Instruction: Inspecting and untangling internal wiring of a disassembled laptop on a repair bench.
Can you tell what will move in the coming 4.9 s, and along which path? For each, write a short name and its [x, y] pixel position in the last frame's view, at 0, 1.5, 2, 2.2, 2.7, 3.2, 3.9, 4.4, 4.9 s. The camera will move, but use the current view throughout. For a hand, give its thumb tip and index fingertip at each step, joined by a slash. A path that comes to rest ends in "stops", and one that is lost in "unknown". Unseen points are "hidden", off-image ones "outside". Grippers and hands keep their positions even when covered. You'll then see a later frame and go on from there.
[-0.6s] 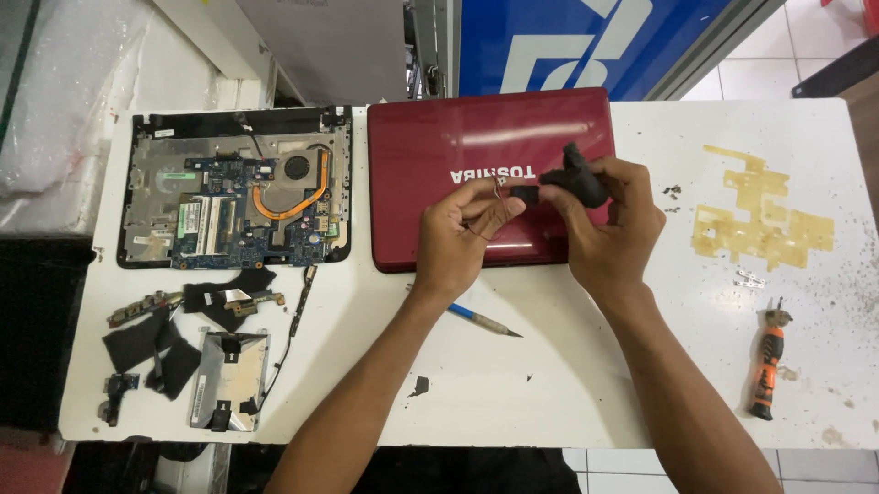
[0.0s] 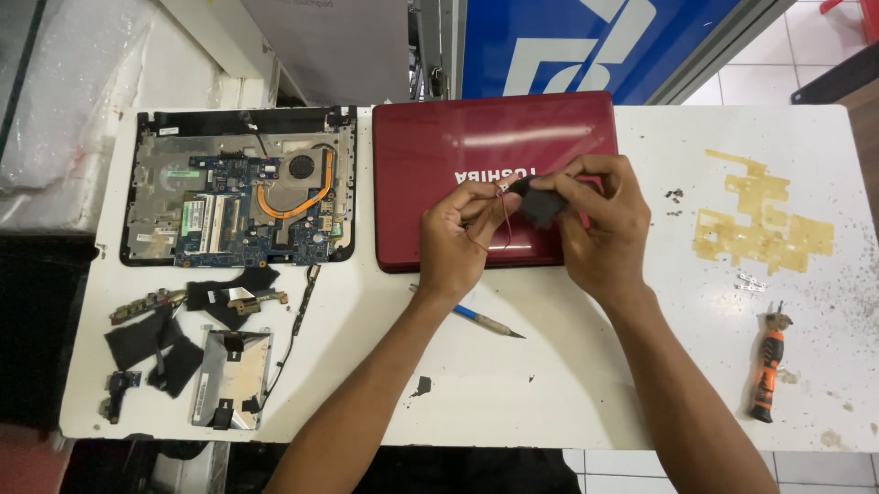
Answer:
small black speaker with thin wire: [518, 188] [524, 188] [523, 187] [524, 185] [527, 189] [528, 195] [526, 196] [493, 217] [343, 307]
black wiping cloth: [543, 204] [551, 201] [528, 220] [558, 207] [576, 191] [557, 190] [555, 215] [584, 205] [574, 195]
left hand: [521, 195]/[514, 194] [512, 194]/[512, 202] [509, 194]/[511, 197] [507, 190]/[509, 192] [511, 195]/[510, 188] [519, 197]/[522, 196] [506, 193]/[514, 196] [491, 197]/[483, 210] [358, 302]/[355, 310]
right hand: [569, 189]/[541, 180] [579, 198]/[547, 179] [560, 213]/[525, 203] [588, 203]/[552, 186] [599, 189]/[571, 170] [550, 186]/[554, 173] [554, 200]/[545, 191] [577, 197]/[574, 190] [571, 198]/[571, 189]

